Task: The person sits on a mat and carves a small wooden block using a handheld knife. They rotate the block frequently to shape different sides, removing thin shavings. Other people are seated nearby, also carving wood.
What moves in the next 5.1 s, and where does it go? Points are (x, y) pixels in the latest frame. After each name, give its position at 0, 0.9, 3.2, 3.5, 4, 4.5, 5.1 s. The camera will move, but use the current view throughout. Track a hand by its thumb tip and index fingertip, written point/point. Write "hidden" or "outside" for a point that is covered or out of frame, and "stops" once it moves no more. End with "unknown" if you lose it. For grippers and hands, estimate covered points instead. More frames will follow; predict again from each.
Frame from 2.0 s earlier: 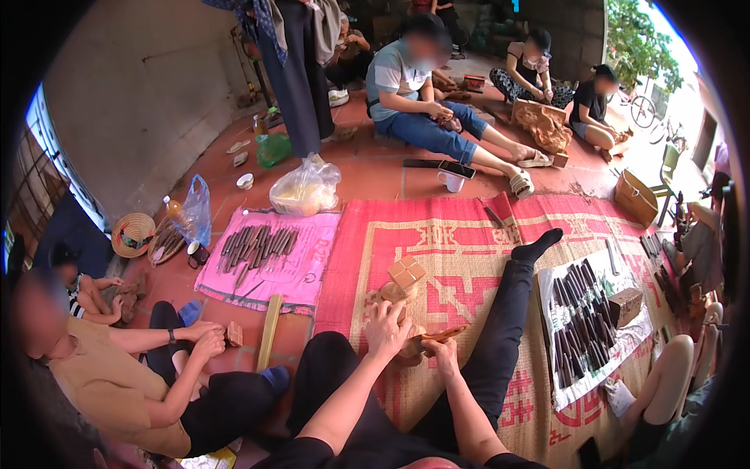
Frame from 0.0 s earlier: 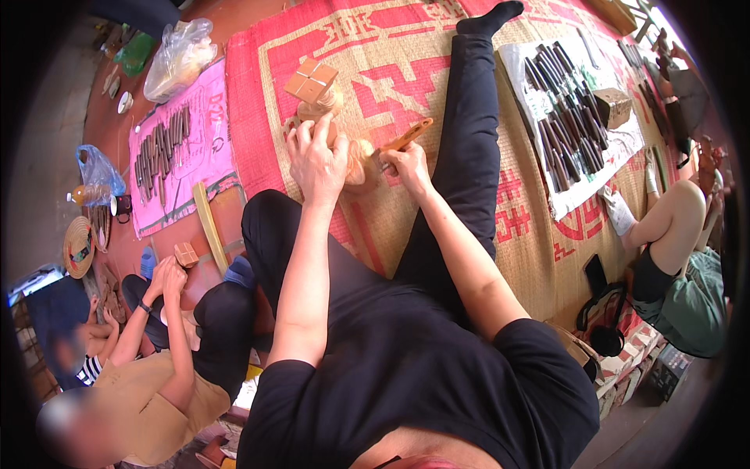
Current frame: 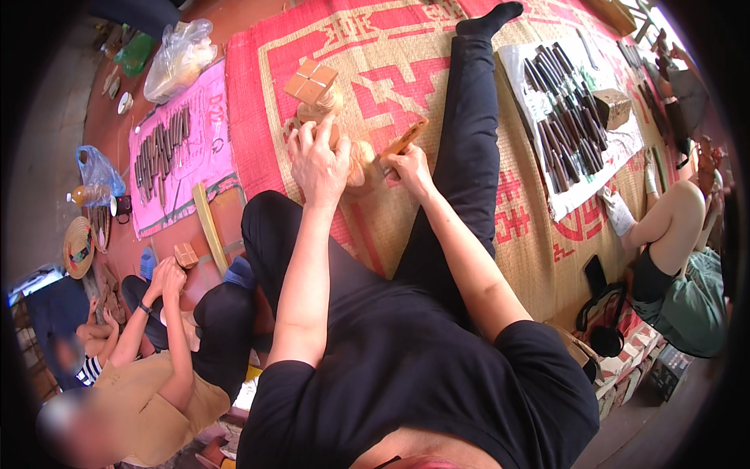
flat brush with orange wooden handle: (398, 145) (394, 154) (380, 158) (400, 134) (391, 135) (387, 145) (388, 130)
right hand: (384, 160)/(384, 156) (383, 160)/(384, 158) (370, 171)/(367, 164) (387, 146)/(386, 139) (378, 142)/(377, 138) (370, 148)/(370, 147) (376, 135)/(376, 132)

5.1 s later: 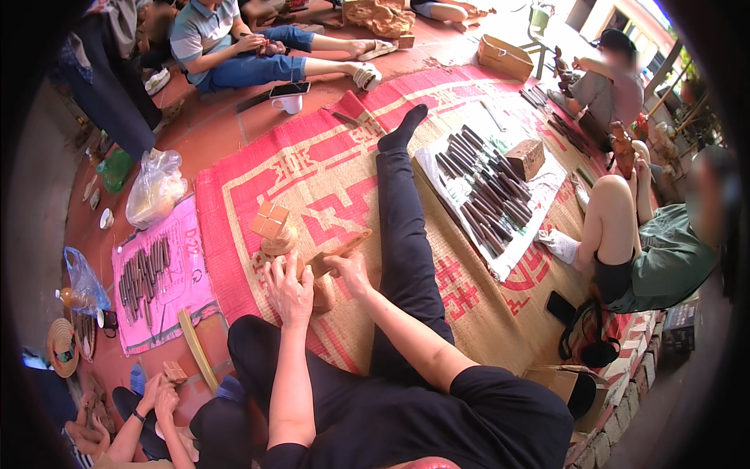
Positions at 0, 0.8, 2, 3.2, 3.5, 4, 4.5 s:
flat brush with orange wooden handle: (337, 252) (325, 246) (322, 239) (310, 231) (301, 239) (313, 233) (312, 229)
right hand: (329, 258)/(328, 255) (317, 254)/(319, 254) (309, 256)/(314, 251) (302, 252)/(310, 245) (296, 257)/(299, 254) (306, 250)/(312, 243) (303, 246)/(306, 244)

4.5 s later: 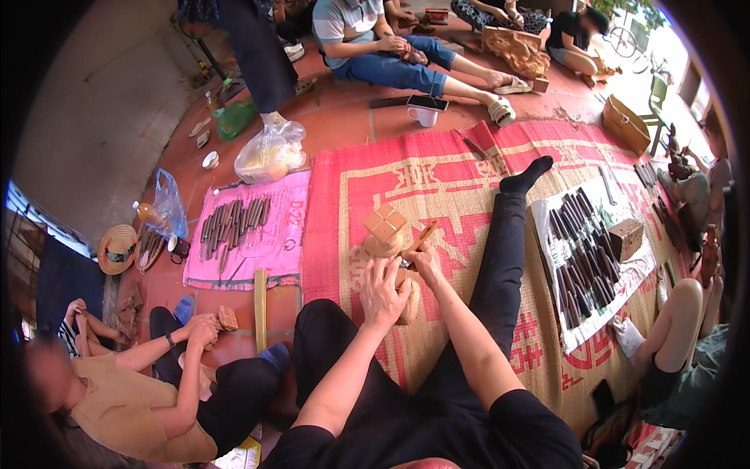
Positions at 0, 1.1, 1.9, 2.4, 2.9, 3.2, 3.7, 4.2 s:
flat brush with orange wooden handle: (417, 243) (424, 251) (421, 254) (424, 259) (426, 264) (426, 250) (427, 251) (439, 255)
right hand: (404, 256)/(406, 254) (417, 256)/(420, 254) (411, 262)/(419, 262) (414, 267)/(419, 266) (416, 270)/(420, 269) (414, 260)/(417, 258) (418, 261)/(420, 259) (428, 260)/(431, 260)

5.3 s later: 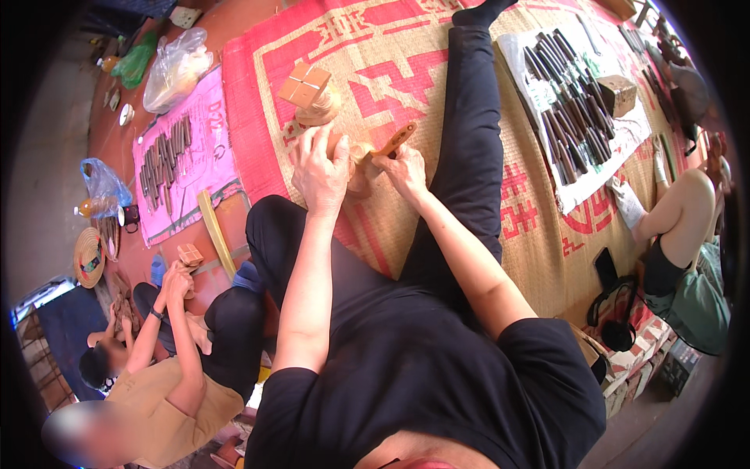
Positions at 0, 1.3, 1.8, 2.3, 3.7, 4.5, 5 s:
flat brush with orange wooden handle: (388, 149) (392, 113) (368, 106) (374, 109) (392, 125) (371, 122) (373, 136)
carved wooden figurine with block top: (349, 163) (346, 162) (350, 161) (355, 160) (349, 162) (325, 167) (323, 167)
left hand: (345, 140)/(330, 125) (352, 138)/(336, 125) (349, 139)/(332, 127) (351, 140)/(336, 128) (344, 149)/(328, 129) (298, 157)/(282, 145) (298, 156)/(282, 145)
right hand: (377, 156)/(382, 151) (381, 123)/(388, 119) (357, 117)/(363, 116) (364, 122)/(367, 121) (380, 130)/(381, 126) (357, 132)/(363, 127) (362, 146)/(371, 141)

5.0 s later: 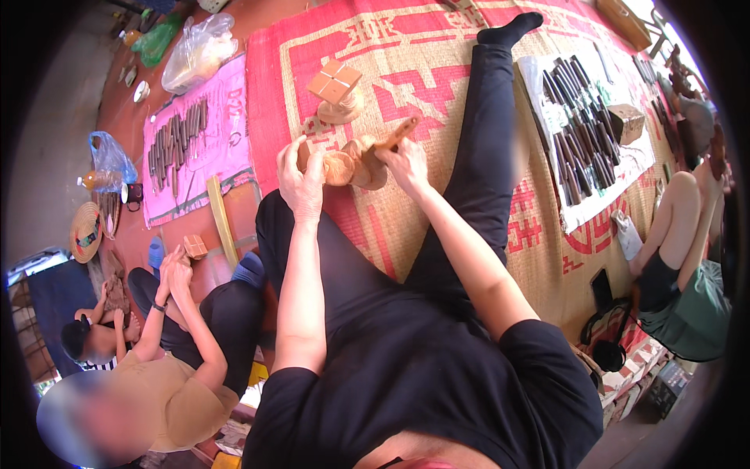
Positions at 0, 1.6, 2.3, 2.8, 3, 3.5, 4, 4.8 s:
flat brush with orange wooden handle: (390, 141) (402, 156) (392, 186) (395, 190) (421, 147) (420, 156) (429, 160) (408, 179)
carved wooden figurine with block top: (341, 165) (341, 165) (341, 163) (347, 161) (345, 160) (362, 158) (358, 159) (366, 159)
left hand: (318, 151)/(303, 139) (315, 152)/(298, 141) (315, 149)/(299, 136) (326, 144)/(307, 130) (322, 141)/(306, 126) (359, 169)/(347, 116) (355, 139)/(323, 123) (368, 139)/(343, 125)
right hand: (379, 150)/(388, 145) (387, 167)/(393, 159) (385, 193)/(388, 186) (382, 200)/(385, 195) (402, 156)/(404, 153) (407, 161)/(410, 158) (415, 163)/(418, 159) (392, 178)/(397, 179)

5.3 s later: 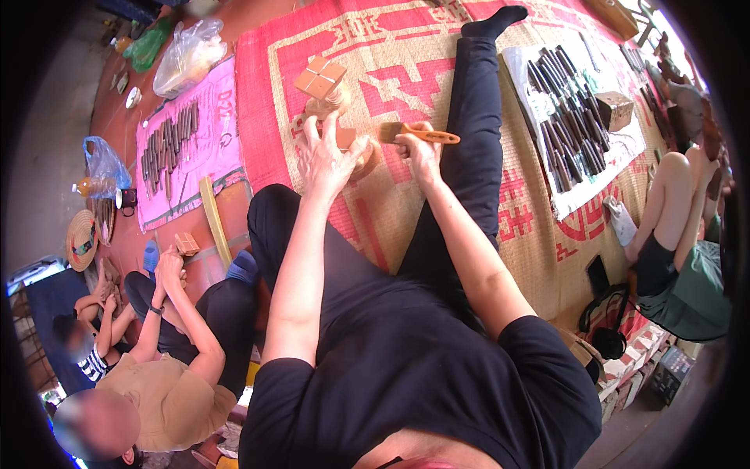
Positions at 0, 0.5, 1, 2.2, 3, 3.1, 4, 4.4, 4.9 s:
flat brush with orange wooden handle: (416, 134) (400, 177) (414, 171) (385, 166) (368, 188) (375, 164) (382, 157) (385, 149) (363, 173)
carved wooden figurine with block top: (354, 150) (357, 161) (338, 149) (337, 145) (332, 144) (333, 142) (327, 140) stops
left hand: (366, 145)/(336, 114) (345, 192)/(354, 130) (344, 141)/(315, 118) (335, 126)/(311, 115) (330, 121)/(305, 115) (328, 120)/(303, 114) (311, 117)/(292, 116) stops
right hand: (401, 136)/(407, 133) (383, 187)/(383, 171) (396, 169)/(397, 158) (366, 166)/(365, 155) (351, 193)/(347, 180) (361, 169)/(359, 155) (363, 158)/(368, 144) (365, 152)/(370, 137) (348, 178)/(348, 164)

